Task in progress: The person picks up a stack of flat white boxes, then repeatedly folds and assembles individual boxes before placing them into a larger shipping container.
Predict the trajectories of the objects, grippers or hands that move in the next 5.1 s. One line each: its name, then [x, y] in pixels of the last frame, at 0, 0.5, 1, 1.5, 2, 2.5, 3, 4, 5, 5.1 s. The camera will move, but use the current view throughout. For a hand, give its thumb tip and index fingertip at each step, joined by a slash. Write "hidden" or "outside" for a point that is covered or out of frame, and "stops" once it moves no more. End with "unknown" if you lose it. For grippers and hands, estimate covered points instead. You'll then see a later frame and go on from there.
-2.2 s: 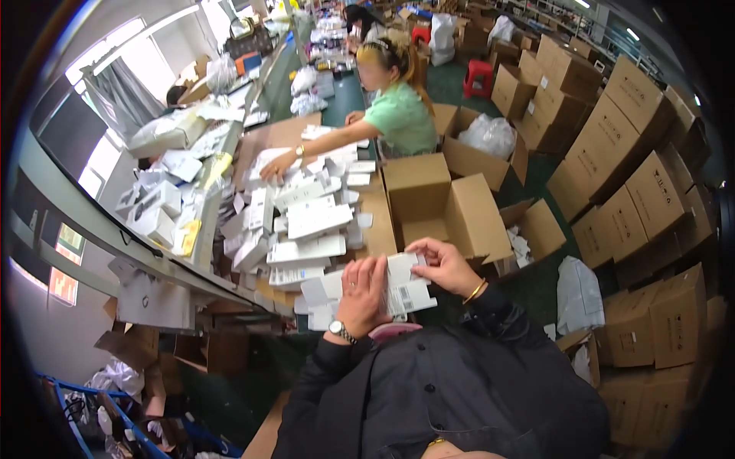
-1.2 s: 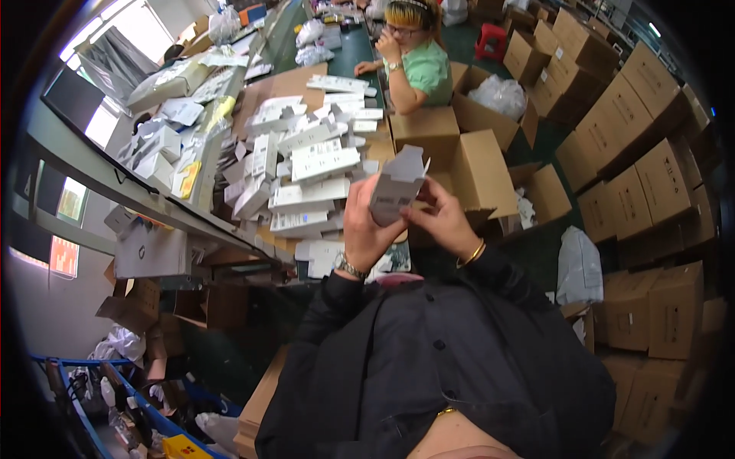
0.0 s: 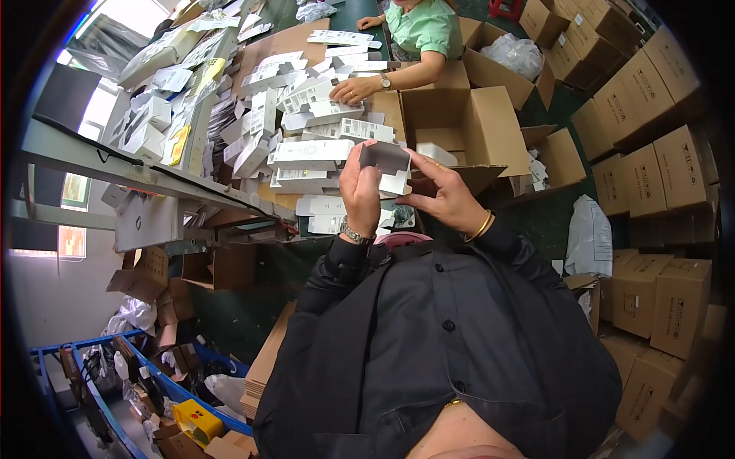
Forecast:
white product box: [385, 170] [415, 181] [428, 189] [424, 190] [468, 213] [488, 206] [503, 208] [518, 161] [582, 180] [582, 180]
left hand: [374, 164]/[381, 144] [401, 176]/[406, 156] [433, 224]/[431, 163] [435, 212]/[418, 175] [470, 242]/[476, 181] [493, 238]/[489, 180] [501, 238]/[505, 181] [477, 144]/[476, 146] [455, 176]/[456, 177] [456, 176]/[457, 177]
right hand: [406, 194]/[404, 146] [418, 176]/[416, 171] [432, 174]/[427, 160] [438, 185]/[430, 167] [475, 213]/[473, 197] [492, 206]/[493, 193] [509, 207]/[512, 193] [545, 213]/[541, 209] [588, 205]/[584, 206] [587, 206]/[584, 207]

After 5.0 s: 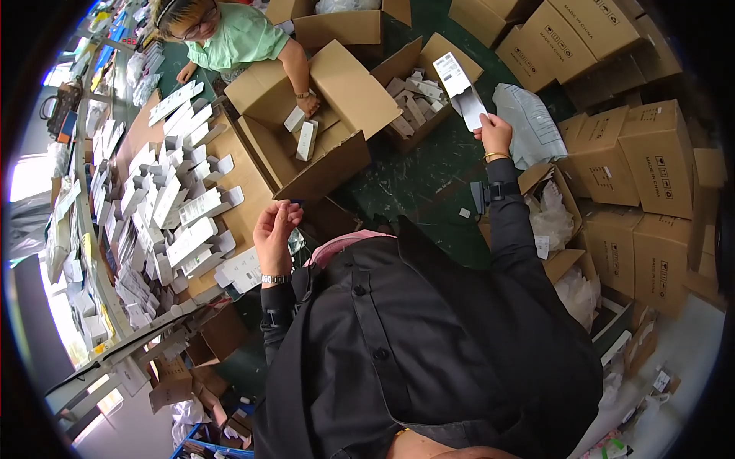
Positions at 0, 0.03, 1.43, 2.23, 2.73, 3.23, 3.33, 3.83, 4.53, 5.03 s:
white product box: [242, 270] [242, 270] [254, 267] [263, 247] [257, 237] [248, 246] [251, 244] [252, 201] [263, 223] [265, 239]
stack of flat white boxes: [245, 273] [245, 273] [257, 268] [269, 247] [264, 236] [260, 241] [260, 242] stops
left hand: [281, 206]/[287, 202] [282, 205]/[288, 201] [268, 272]/[262, 250] [288, 254]/[253, 228] [283, 243]/[242, 221] [290, 255]/[245, 210] [295, 254]/[249, 209] [296, 216]/[255, 184] [261, 213]/[256, 191] [266, 224]/[257, 203]
right hand: [480, 113]/[478, 115] [481, 114]/[479, 116] [369, 198]/[368, 198] unknown

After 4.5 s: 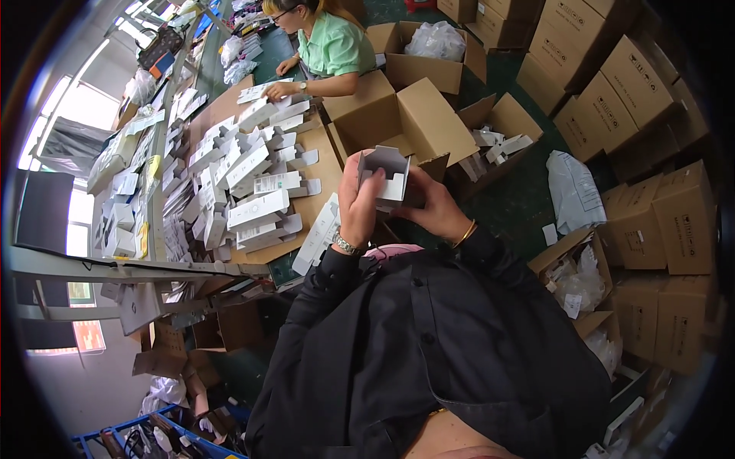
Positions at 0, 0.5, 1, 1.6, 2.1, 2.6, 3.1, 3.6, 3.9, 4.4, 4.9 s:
white product box: [382, 179] [386, 190] [365, 204] [317, 214] [327, 224] [325, 229] [332, 229] [335, 239] [338, 237] [341, 238] [343, 241]
left hand: [379, 174]/[378, 156] [372, 190]/[372, 169] [381, 227]/[353, 180] [346, 225]/[310, 204] [345, 244]/[313, 197] [344, 251]/[307, 203] [352, 252]/[314, 203] [358, 271]/[323, 203] [360, 268]/[321, 203] [360, 269]/[326, 209] [360, 271]/[332, 219]
right hand: [395, 213]/[395, 166] [390, 188]/[391, 183] [376, 184]/[381, 182] [327, 215]/[311, 198] [334, 223]/[326, 206] [327, 233]/[325, 216] [336, 230]/[335, 212] [340, 236]/[343, 221] [340, 238]/[344, 223] [342, 239]/[348, 225] [346, 244]/[354, 228]

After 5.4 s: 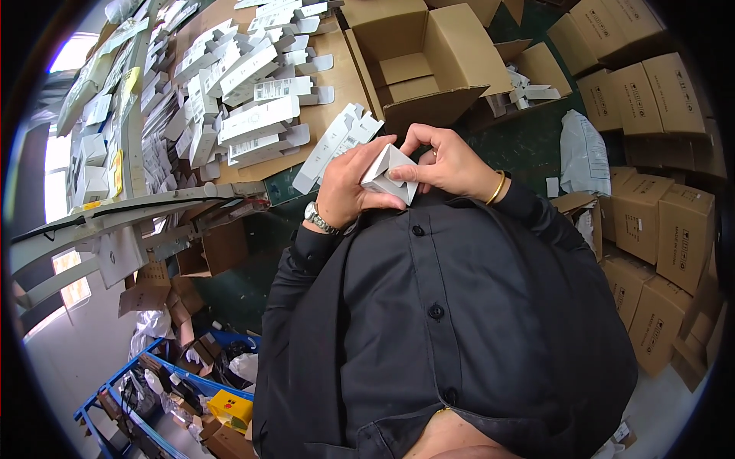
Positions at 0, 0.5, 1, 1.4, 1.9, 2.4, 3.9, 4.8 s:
white product box: [390, 174] [393, 170] [398, 163] [405, 156] [408, 187] [413, 191] [411, 180] [399, 174]
left hand: [405, 209]/[389, 138] [409, 208]/[384, 136] [413, 199]/[393, 124] [415, 199]/[395, 126] [429, 215]/[392, 148] [431, 215]/[399, 158] [428, 199]/[397, 150] [421, 208]/[379, 135]
right hand: [396, 173]/[406, 163] [394, 171]/[406, 153] [403, 160]/[416, 152] [413, 152]/[418, 138] [411, 183]/[413, 161] [414, 186]/[417, 164] [413, 170]/[413, 154] [398, 162]/[387, 139]

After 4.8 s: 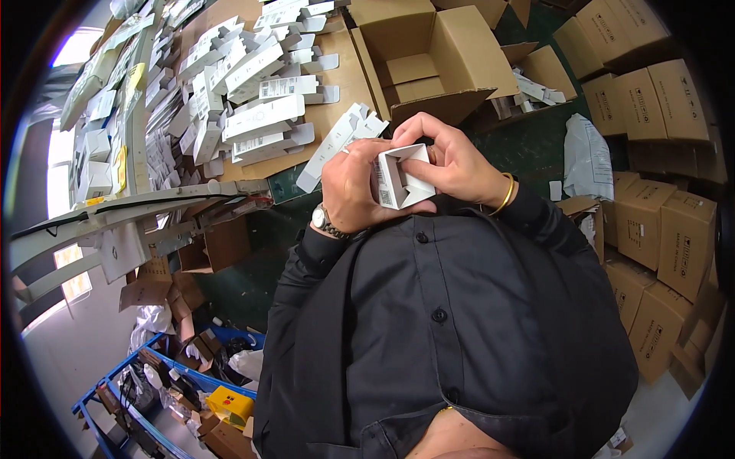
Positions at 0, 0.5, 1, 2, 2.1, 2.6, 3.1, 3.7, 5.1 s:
white product box: [403, 177] [386, 132] [389, 164] [373, 140] [376, 153] [388, 171] [382, 162] [392, 170] [383, 141]
left hand: [424, 211]/[384, 138] [416, 163]/[355, 119] [408, 191]/[367, 136] [403, 172]/[353, 103] [402, 188]/[358, 113] [407, 214]/[382, 145] [409, 195]/[372, 132] [410, 203]/[383, 145] [399, 163]/[363, 106]
right hand: [402, 165]/[391, 141] [396, 166]/[396, 105] [417, 189]/[406, 158] [398, 132]/[395, 114] [396, 140]/[394, 126] [400, 157]/[405, 149] [397, 148]/[402, 140] [404, 159]/[401, 146] [400, 148]/[391, 111]

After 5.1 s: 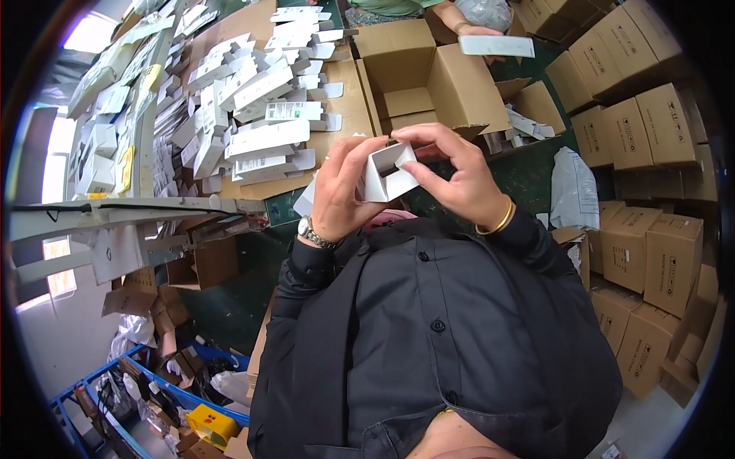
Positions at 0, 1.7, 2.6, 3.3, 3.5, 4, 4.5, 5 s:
white product box: [390, 172] [417, 193] [413, 176] [418, 184] [420, 184] [431, 186] [444, 181] [521, 132]
left hand: [402, 193]/[374, 138] [413, 216]/[410, 168] [422, 205]/[406, 159] [424, 217]/[410, 145] [424, 217]/[413, 145] [429, 218]/[428, 148] [446, 213]/[440, 138] [443, 157]/[429, 127]
right hand: [406, 179]/[400, 144] [431, 191]/[426, 178] [431, 172]/[427, 151] [422, 183]/[427, 159] [424, 183]/[429, 159] [432, 185]/[443, 170] [452, 200]/[453, 163] [535, 163]/[550, 138]

